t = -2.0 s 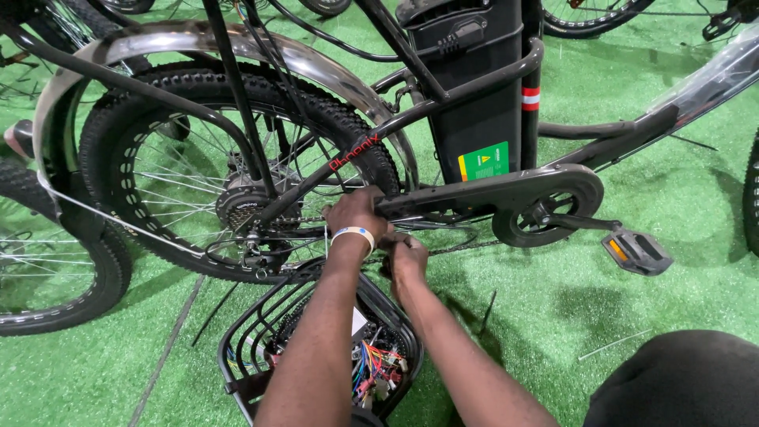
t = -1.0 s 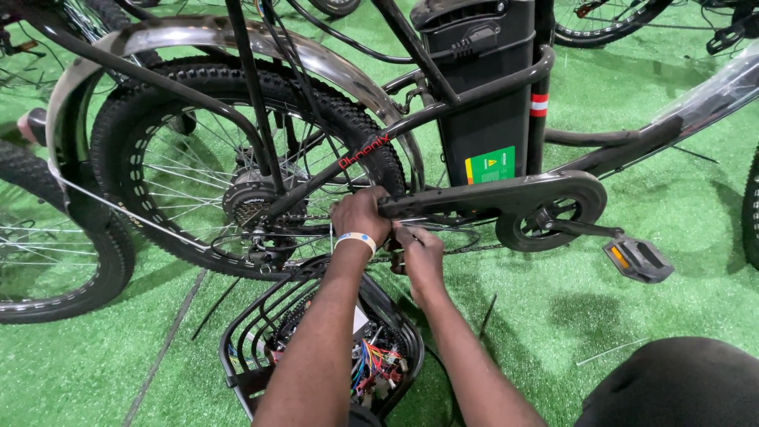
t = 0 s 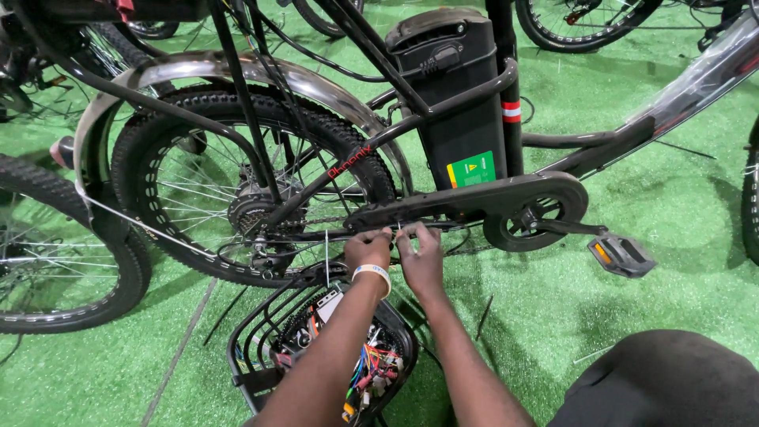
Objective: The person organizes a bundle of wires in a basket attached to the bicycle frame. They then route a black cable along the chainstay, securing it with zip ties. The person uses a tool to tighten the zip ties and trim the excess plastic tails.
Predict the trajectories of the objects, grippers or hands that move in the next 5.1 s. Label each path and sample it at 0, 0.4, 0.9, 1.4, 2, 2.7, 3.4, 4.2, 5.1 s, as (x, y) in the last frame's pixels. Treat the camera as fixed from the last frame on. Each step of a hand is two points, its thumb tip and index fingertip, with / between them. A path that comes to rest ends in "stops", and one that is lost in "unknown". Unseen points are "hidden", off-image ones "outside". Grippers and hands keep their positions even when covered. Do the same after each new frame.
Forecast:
white zip tie: (398, 228) (397, 229) (384, 227) stops
right hand: (400, 237)/(400, 237) (400, 238)/(397, 242) (389, 244)/(385, 249) (399, 254)/(397, 239) (399, 249)/(408, 244) (387, 255)/(393, 252) (387, 253)/(393, 251) stops

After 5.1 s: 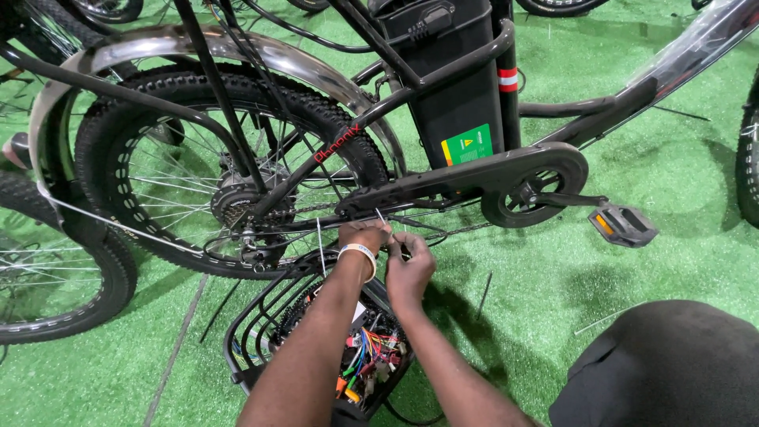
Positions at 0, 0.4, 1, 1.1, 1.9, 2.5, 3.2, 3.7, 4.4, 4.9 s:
right hand: (390, 239)/(394, 238) (391, 242)/(393, 237) (398, 250)/(403, 242) (392, 247)/(400, 240) (397, 248)/(396, 254) (404, 238)/(399, 249) (398, 244)/(392, 249) (396, 246)/(390, 253) (377, 226)/(371, 245) (417, 216)/(403, 244)

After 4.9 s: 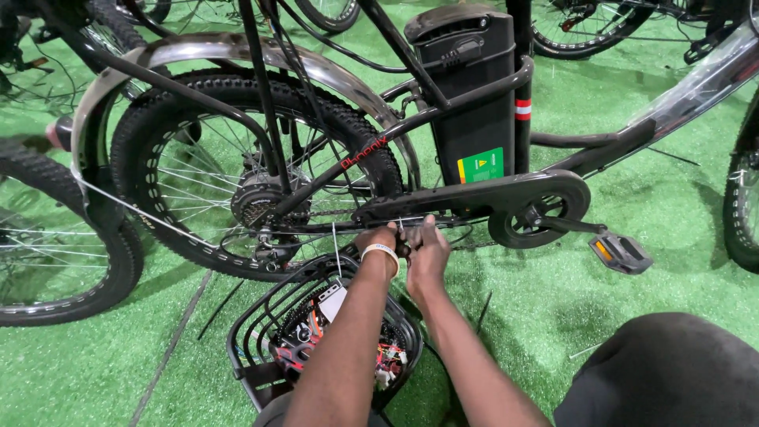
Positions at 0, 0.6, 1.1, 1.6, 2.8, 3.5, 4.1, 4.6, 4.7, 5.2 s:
white zip tie: hidden hidden hidden hidden hidden (403, 253) (450, 246) (472, 224) (464, 216) (488, 217)
silver controller box with colored wires: (333, 301) (333, 301) (333, 301) (333, 301) (317, 322) (343, 323) stops
left hand: (399, 224)/(390, 233) (400, 219)/(391, 226) (393, 227)/(394, 228) (321, 302)/(308, 305) (315, 285)/(315, 283) (382, 252)/(383, 259) (449, 255)/(455, 256) (447, 230)/(441, 231) (446, 226)/(441, 229) (440, 220)/(438, 226)
right hand: (437, 219)/(423, 244) (434, 212)/(419, 233) (451, 226)/(442, 243) (354, 271)/(351, 266) (334, 275)/(334, 275) (410, 228)/(424, 239) (451, 245)/(447, 248) (485, 234)/(472, 243) (473, 228)/(466, 236) (461, 213)/(462, 217)

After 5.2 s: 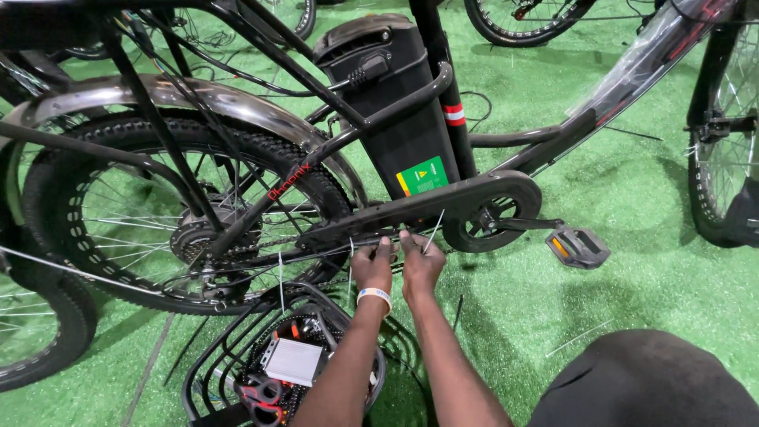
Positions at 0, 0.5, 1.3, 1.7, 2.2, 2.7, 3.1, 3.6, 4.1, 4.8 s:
white zip tie: (432, 232) (401, 254) (396, 255) (393, 250) hidden hidden hidden (393, 232) (395, 234) (399, 230)
left hand: (384, 241)/(385, 247) (386, 242)/(385, 246) (385, 244)/(373, 247) (385, 244)/(382, 247) (383, 256)/(378, 245) (377, 261)/(375, 250) (382, 249)/(379, 244) (404, 239)/(376, 252) (394, 240)/(395, 245) (397, 242)/(400, 234)
right hand: (402, 232)/(405, 236) (403, 270)/(397, 274) (402, 253)/(401, 252) (398, 255)/(392, 254) (394, 235)/(390, 250) (386, 236)/(384, 247) (394, 233)/(387, 233) (400, 242)/(395, 239) (404, 244)/(397, 243) (404, 250)/(407, 244)

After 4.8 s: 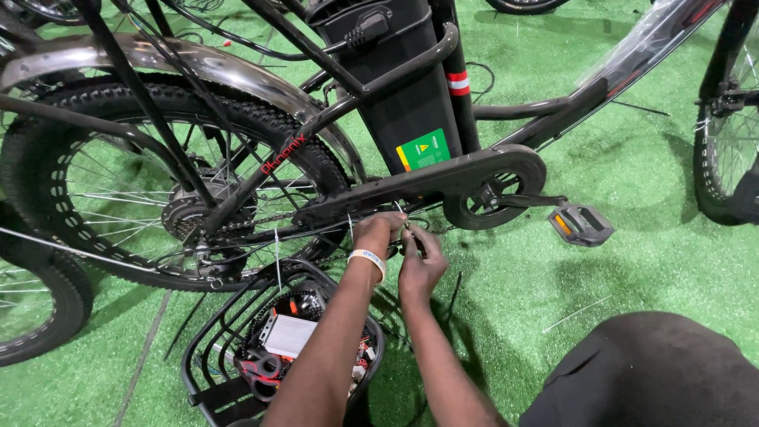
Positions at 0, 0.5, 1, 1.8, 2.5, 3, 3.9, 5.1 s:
right hand: (406, 232)/(410, 225) (404, 230)/(412, 227) (406, 231)/(413, 230) (407, 232)/(413, 229) (410, 231)/(415, 228) (410, 232)/(415, 229) (411, 231)/(415, 227) (413, 231)/(433, 230)

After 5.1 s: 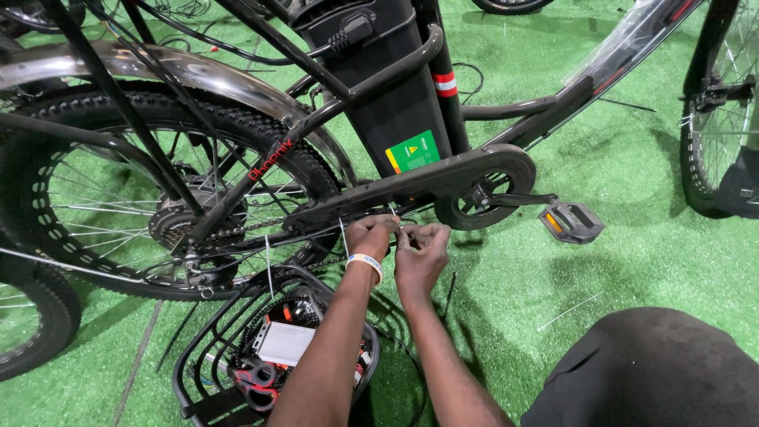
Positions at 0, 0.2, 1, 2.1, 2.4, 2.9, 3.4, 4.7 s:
white zip tie: (394, 213) (393, 214) (385, 227) (387, 217) (377, 219) (376, 224) (388, 215) (379, 215)
left hand: (397, 225)/(395, 217) (394, 222)/(392, 215) (374, 215)/(385, 221) (372, 222)/(367, 226) (369, 230)/(367, 225) (365, 222)/(369, 225) (377, 216)/(379, 226) (375, 224)/(385, 224)
right hand: (404, 231)/(423, 230) (403, 229)/(422, 229) (404, 239)/(404, 241) (392, 213)/(395, 213) (378, 210)/(381, 224) (383, 212)/(378, 209) (391, 230)/(387, 223) (388, 242)/(396, 234)

